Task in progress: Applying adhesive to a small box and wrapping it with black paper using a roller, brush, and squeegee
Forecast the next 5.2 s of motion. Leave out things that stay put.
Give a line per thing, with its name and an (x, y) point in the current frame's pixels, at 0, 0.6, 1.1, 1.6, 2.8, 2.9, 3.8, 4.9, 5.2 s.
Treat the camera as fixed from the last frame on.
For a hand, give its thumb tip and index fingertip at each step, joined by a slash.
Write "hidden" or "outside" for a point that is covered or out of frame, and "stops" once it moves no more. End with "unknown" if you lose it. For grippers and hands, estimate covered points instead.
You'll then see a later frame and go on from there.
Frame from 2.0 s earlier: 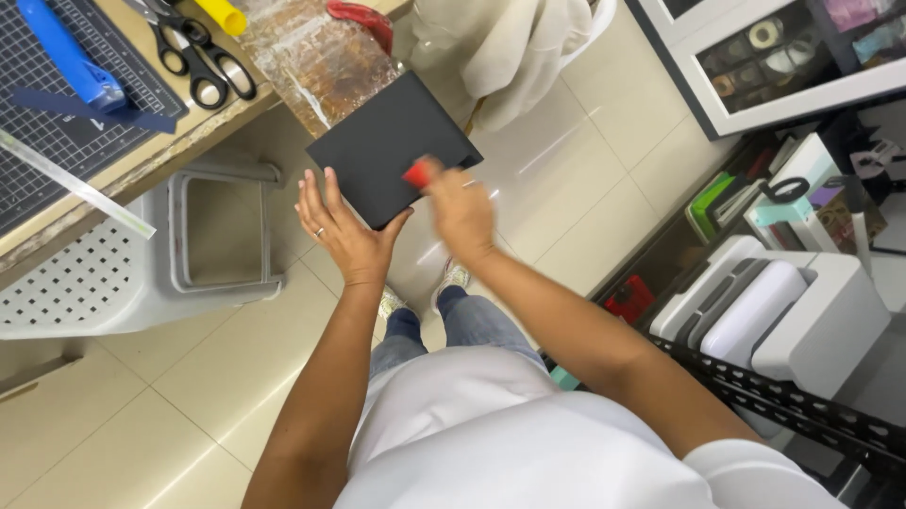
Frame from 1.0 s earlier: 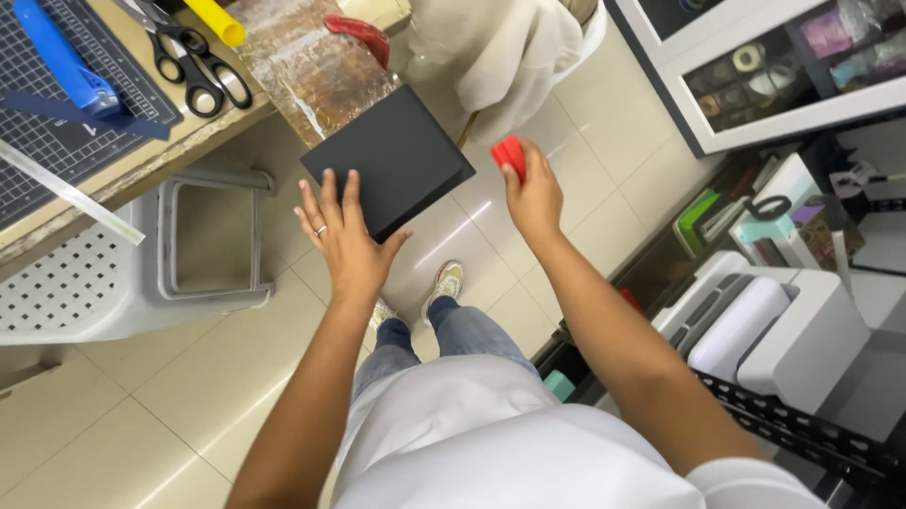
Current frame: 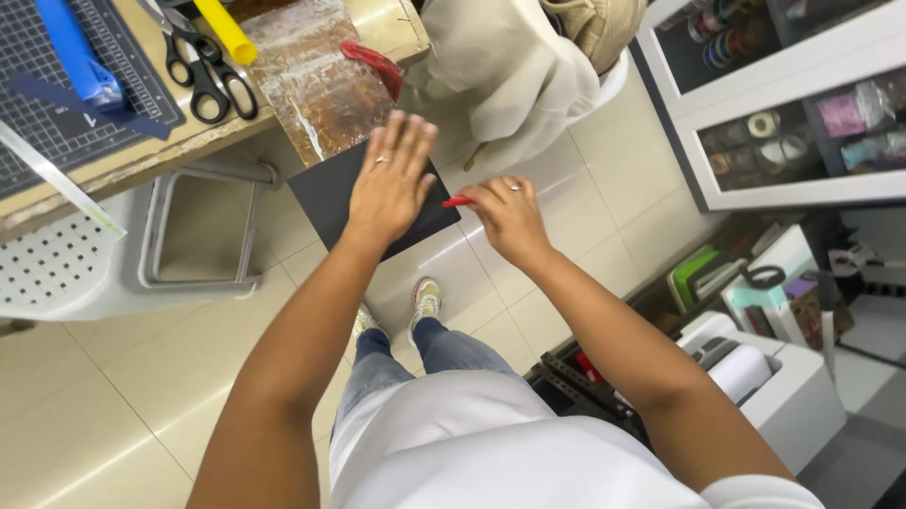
red plastic squeegee: (459, 202) (433, 210) (402, 174) (364, 160) (331, 169) (358, 158) (312, 184) (340, 188) (308, 190)
left hand: (437, 183)/(434, 139) (410, 242)/(383, 191) (409, 243)/(375, 190) (355, 248)/(318, 222) (350, 237)/(326, 216) (350, 236)/(327, 215) (349, 236)/(327, 214) (326, 248)/(326, 214) (324, 246)/(328, 214)
right hand: (470, 208)/(461, 198) (447, 199)/(430, 197) (423, 175)/(406, 170) (381, 163)/(367, 157) (345, 170)/(340, 160) (366, 160)/(364, 149) (331, 177)/(315, 165) (356, 202)/(338, 181) (331, 202)/(307, 188)

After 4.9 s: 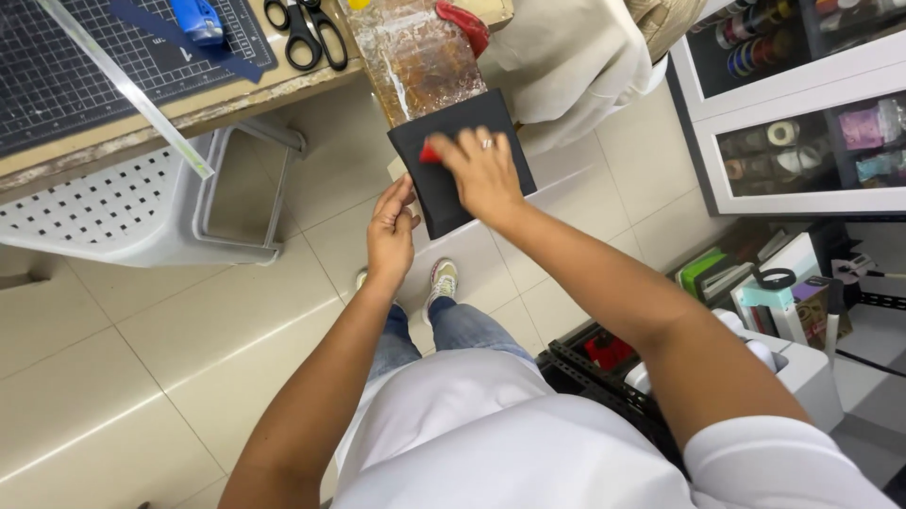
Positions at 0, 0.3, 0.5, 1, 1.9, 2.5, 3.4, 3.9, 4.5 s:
red plastic squeegee: (430, 153) (403, 152) (427, 221) (416, 199) (512, 174) (433, 209) (510, 130) (461, 184) (526, 192)
left hand: (403, 213)/(407, 179) (400, 211)/(408, 180) (397, 213)/(404, 179) (401, 213)/(405, 179) (454, 223)/(388, 169) (448, 215)/(387, 166) (448, 226)/(384, 168) (450, 220)/(389, 166) (481, 182)/(492, 154)
right hand: (445, 168)/(429, 146) (423, 165)/(402, 150) (443, 214)/(421, 204) (439, 197)/(419, 187) (507, 193)/(512, 166) (451, 220)/(453, 191) (498, 157)/(509, 130) (476, 195)/(479, 172) (516, 191)/(517, 172)

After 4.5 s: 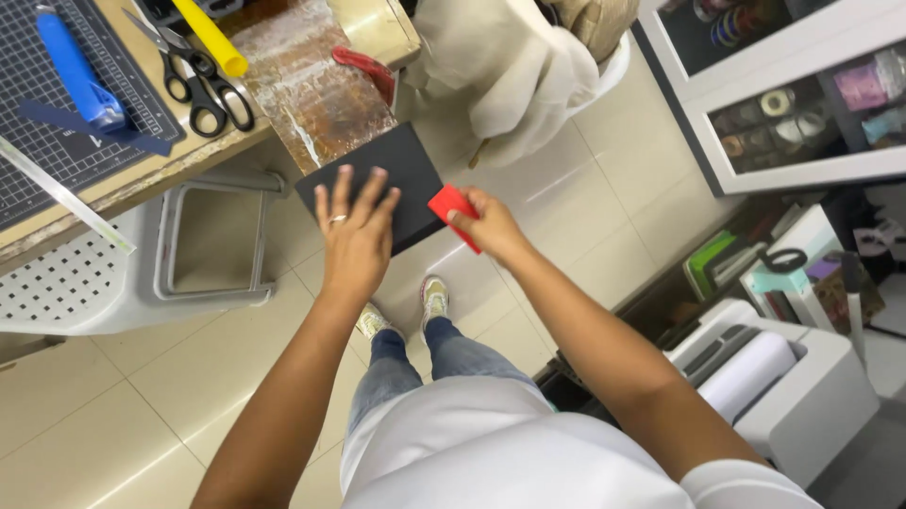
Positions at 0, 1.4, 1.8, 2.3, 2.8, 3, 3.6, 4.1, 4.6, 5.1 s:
red plastic squeegee: (456, 215) (408, 221) (378, 215) (341, 184) (408, 187) (386, 148) (357, 163) (324, 180) (311, 163) (344, 175)
box covered in black paper: (374, 189) (370, 201) (374, 206) (374, 210) (374, 200) (376, 200) (374, 200) (371, 197) (369, 202) (376, 198)
left hand: (392, 217)/(396, 189) (393, 252)/(377, 211) (396, 255)/(330, 217) (394, 253)/(317, 218) (393, 253)/(317, 218) (393, 253)/(314, 217) (393, 251)/(311, 217) (392, 249)/(312, 219) (393, 249)/(312, 218) (354, 249)/(322, 214)
right hand: (443, 217)/(445, 196) (422, 209)/(405, 206) (392, 203)/(379, 199) (359, 177)/(348, 170) (427, 183)/(412, 178) (397, 143)/(390, 133) (371, 162)/(365, 150) (341, 171)/(328, 164) (336, 167)/(310, 151) (365, 188)/(361, 147)

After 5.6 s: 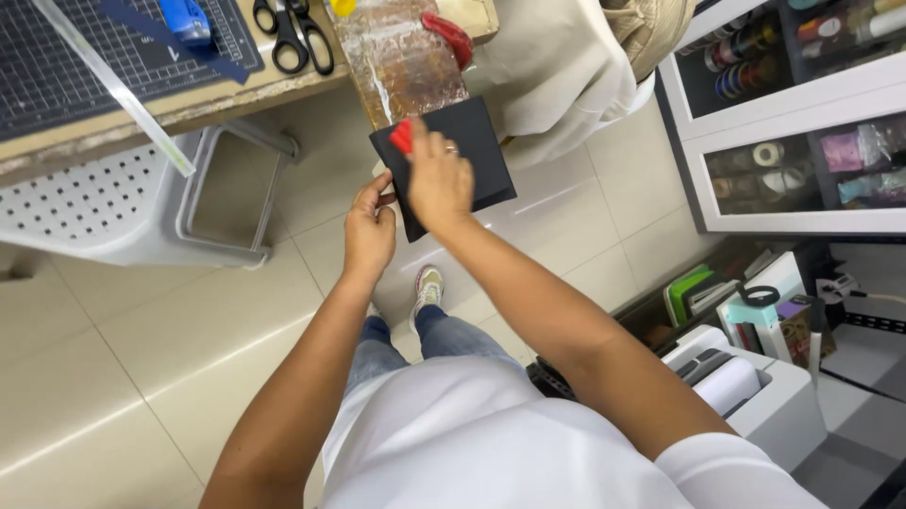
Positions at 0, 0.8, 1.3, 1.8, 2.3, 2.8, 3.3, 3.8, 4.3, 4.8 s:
red plastic squeegee: (403, 137) (392, 148) (460, 126) (388, 143) (385, 162) (408, 221) (405, 205) (415, 197) (401, 164) (405, 177)
right hand: (415, 156)/(425, 118) (406, 165)/(414, 130) (456, 145)/(465, 118) (402, 156)/(390, 142) (402, 168)/(391, 158) (417, 216)/(411, 207) (421, 200)/(412, 193) (427, 193)/(420, 183) (420, 172)/(410, 160) (422, 181)/(412, 171)

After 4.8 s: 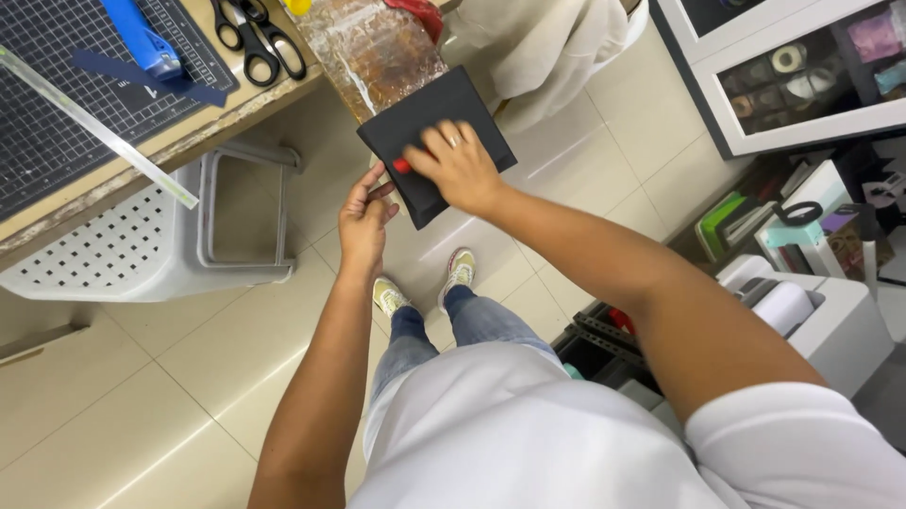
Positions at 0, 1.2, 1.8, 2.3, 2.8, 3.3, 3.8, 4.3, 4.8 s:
red plastic squeegee: (403, 165) (428, 108) (455, 144) (479, 152) (483, 156) (477, 161) (477, 163) (420, 198) (478, 165)
left hand: (385, 206)/(381, 162) (385, 196)/(380, 163) (383, 200)/(378, 165) (387, 200)/(379, 162) (449, 205)/(401, 153) (444, 205)/(371, 157) (443, 204)/(367, 159) (439, 205)/(368, 161) (440, 209)/(365, 166)
right hand: (422, 166)/(409, 158) (435, 126)/(445, 74) (458, 165)/(466, 120) (476, 173)/(491, 132) (493, 170)/(502, 127) (480, 181)/(477, 142) (482, 183)/(482, 144) (447, 204)/(438, 168) (485, 183)/(478, 152)

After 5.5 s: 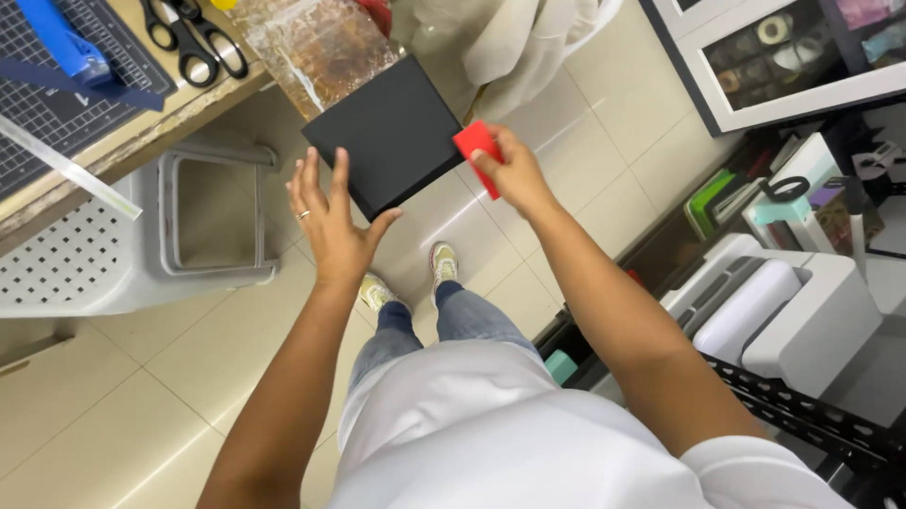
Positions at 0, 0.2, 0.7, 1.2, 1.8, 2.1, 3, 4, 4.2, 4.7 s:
red plastic squeegee: (481, 156) (471, 154) (396, 185) (392, 181) (494, 137) (468, 150) (453, 141) (399, 91) (400, 89) (360, 116)
left hand: (401, 212)/(340, 150) (410, 200)/(391, 159) (408, 191)/(358, 147) (392, 189)/(330, 162) (437, 115)/(451, 116) (429, 120)/(423, 74) (443, 181)/(419, 129) (434, 186)/(416, 139) (429, 188)/(406, 144) (427, 190)/(402, 144)
right hand: (470, 155)/(481, 131) (459, 160)/(462, 135) (422, 196)/(403, 162) (419, 190)/(399, 163) (505, 141)/(496, 132) (487, 136)/(469, 135) (470, 131)/(452, 129) (415, 89)/(401, 81) (413, 86)/(399, 74) (375, 112)/(361, 103)

